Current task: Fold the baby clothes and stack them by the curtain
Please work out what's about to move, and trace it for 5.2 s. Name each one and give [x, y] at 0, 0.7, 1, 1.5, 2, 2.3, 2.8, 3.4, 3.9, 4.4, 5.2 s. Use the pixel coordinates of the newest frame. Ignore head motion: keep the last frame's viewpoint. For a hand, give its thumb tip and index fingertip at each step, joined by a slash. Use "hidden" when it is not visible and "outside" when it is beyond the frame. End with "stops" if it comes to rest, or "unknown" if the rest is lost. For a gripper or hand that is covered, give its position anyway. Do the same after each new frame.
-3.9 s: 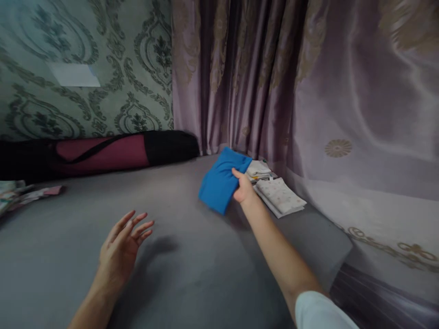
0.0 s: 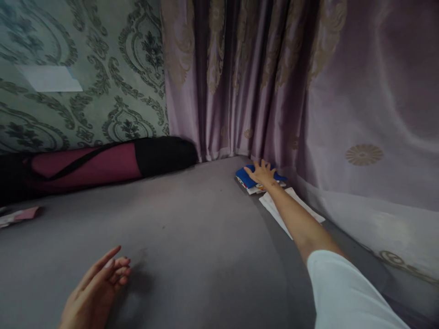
white baby shirt with bear print: hidden hidden outside outside outside outside outside outside outside [82, 268] [130, 272]
left hand: [121, 264]/[121, 249] [120, 263]/[120, 250] [140, 262]/[137, 252] [140, 265]/[133, 259] outside outside outside outside outside [52, 235]/[65, 228] [83, 267]/[98, 249]
right hand: [245, 170]/[255, 162] [241, 180]/[251, 169] [238, 176]/[243, 168] [161, 227]/[164, 215] [152, 236]/[156, 223] [153, 236]/[157, 222] [152, 237]/[156, 223] [153, 236]/[156, 223] [155, 235]/[153, 225] [104, 267]/[110, 245] [149, 227]/[151, 223]

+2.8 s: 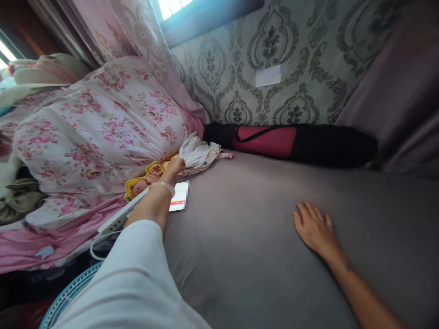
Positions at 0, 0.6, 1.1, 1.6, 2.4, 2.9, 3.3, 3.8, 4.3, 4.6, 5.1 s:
white baby shirt with bear print: [196, 154] [208, 144] [240, 173] [267, 202] [291, 227] [305, 235] [303, 236] [315, 242] [314, 240] [304, 237] [303, 228]
left hand: [186, 168]/[186, 167] [207, 121]/[205, 121] [252, 131]/[246, 131] [296, 176]/[288, 175] [291, 204]/[289, 198] [297, 211]/[301, 197] [304, 203]/[302, 200] [283, 202]/[283, 208] [287, 216]/[283, 208] [285, 212]/[277, 208] [279, 205]/[270, 202]
right hand: [297, 214]/[298, 205] [298, 215]/[298, 206] [301, 215]/[297, 206] [290, 212]/[289, 200] [344, 210]/[337, 206] [376, 217]/[360, 206] [376, 218]/[358, 211] [387, 228]/[384, 230] [379, 225]/[372, 221] [376, 232]/[378, 232] [382, 229]/[376, 232]

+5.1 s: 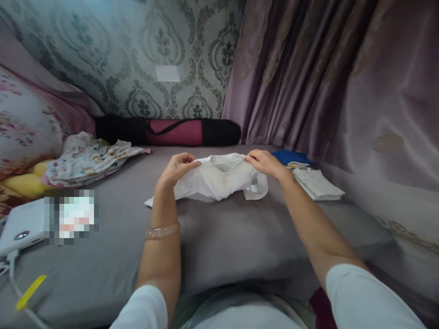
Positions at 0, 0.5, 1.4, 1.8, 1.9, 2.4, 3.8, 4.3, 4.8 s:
white baby shirt with bear print: [219, 179] [217, 179] [218, 158] [221, 145] [225, 137] [232, 144] [232, 136] [231, 129] [230, 138]
left hand: [202, 163]/[196, 164] [197, 161]/[193, 163] [194, 135]/[188, 138] [187, 109]/[183, 107] [188, 111]/[184, 109] [204, 115]/[200, 116] [203, 109]/[201, 109] [198, 100]/[197, 102] [199, 106]/[197, 108]
right hand: [246, 158]/[245, 162] [244, 158]/[245, 159] [247, 135]/[246, 136] [250, 103]/[249, 107] [252, 100]/[249, 104] [256, 112]/[255, 114] [263, 101]/[258, 106] [265, 99]/[261, 102] [257, 105]/[255, 107]

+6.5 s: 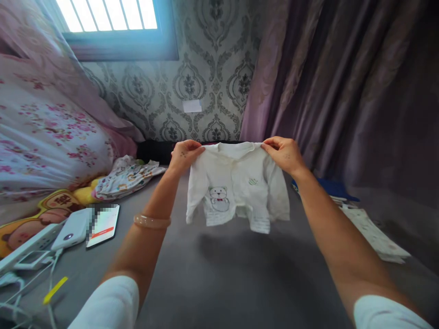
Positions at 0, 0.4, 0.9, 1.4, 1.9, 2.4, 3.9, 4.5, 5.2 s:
white baby shirt with bear print: [235, 183] [232, 176] [234, 165] [235, 177] [235, 176] [235, 211] [225, 222] [222, 215] [222, 216]
left hand: [208, 148]/[204, 150] [200, 149]/[197, 152] [204, 147]/[202, 149] [201, 144]/[203, 143] [197, 151]/[199, 146] [188, 164]/[195, 156] [203, 186]/[201, 188] [204, 183]/[202, 184] [210, 182]/[210, 182]
right hand: [259, 145]/[261, 145] [264, 147]/[263, 149] [260, 142]/[260, 144] [268, 136]/[265, 136] [274, 143]/[272, 142] [284, 162]/[283, 162] [243, 187]/[244, 189] [240, 184]/[240, 186] [234, 183]/[232, 182]

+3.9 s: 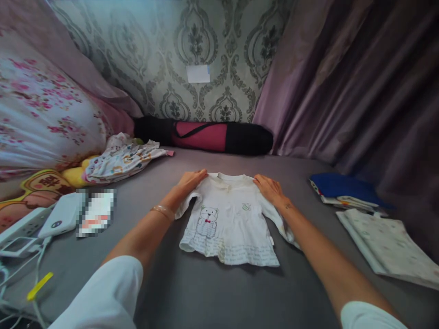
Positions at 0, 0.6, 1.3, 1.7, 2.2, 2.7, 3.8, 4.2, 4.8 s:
white baby shirt with bear print: [230, 218] [227, 209] [227, 210] [226, 209] [222, 203] [222, 203] [222, 200] [221, 200] [229, 205]
left hand: [207, 176]/[205, 177] [208, 171]/[206, 173] [215, 170]/[215, 170] [215, 171]/[215, 169] [192, 211]/[191, 207] [189, 213]/[187, 213] [191, 214]/[189, 214] [190, 213]/[189, 214] [164, 202]/[163, 204]
right hand: [255, 181]/[254, 182] [250, 176]/[250, 177] [242, 173]/[240, 172] [243, 173]/[241, 170] [284, 210]/[287, 215] [287, 205]/[289, 206] [299, 198]/[297, 196] [298, 195]/[298, 194] [301, 195]/[301, 196]

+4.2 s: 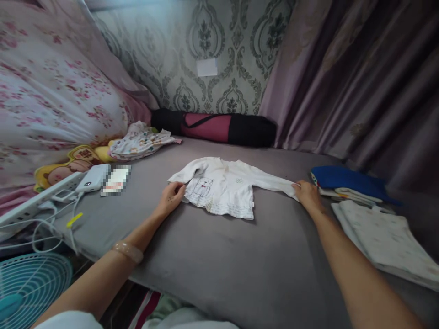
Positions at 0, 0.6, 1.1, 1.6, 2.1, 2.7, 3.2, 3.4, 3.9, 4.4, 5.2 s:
white baby shirt with bear print: [221, 186] [229, 193] [224, 190] [223, 187] [223, 188] [224, 189] [222, 185] [216, 183] [218, 183] [217, 182] [215, 180]
left hand: [186, 187]/[185, 188] [165, 174]/[165, 178] [178, 173]/[177, 176] [170, 155]/[170, 156] [172, 150]/[173, 150] [176, 153]/[174, 154] [176, 156]/[171, 156] [180, 175]/[181, 177] [184, 194]/[185, 191] [181, 194]/[186, 186] [200, 207]/[206, 202]
right hand: [294, 184]/[296, 185] [297, 185]/[299, 187] [218, 160]/[215, 162] [210, 161]/[209, 162] [205, 161]/[209, 159] [202, 162]/[208, 156] [203, 160]/[207, 156] [211, 155]/[213, 151] [255, 211]/[256, 204] [251, 214]/[250, 203] [226, 211]/[223, 208]

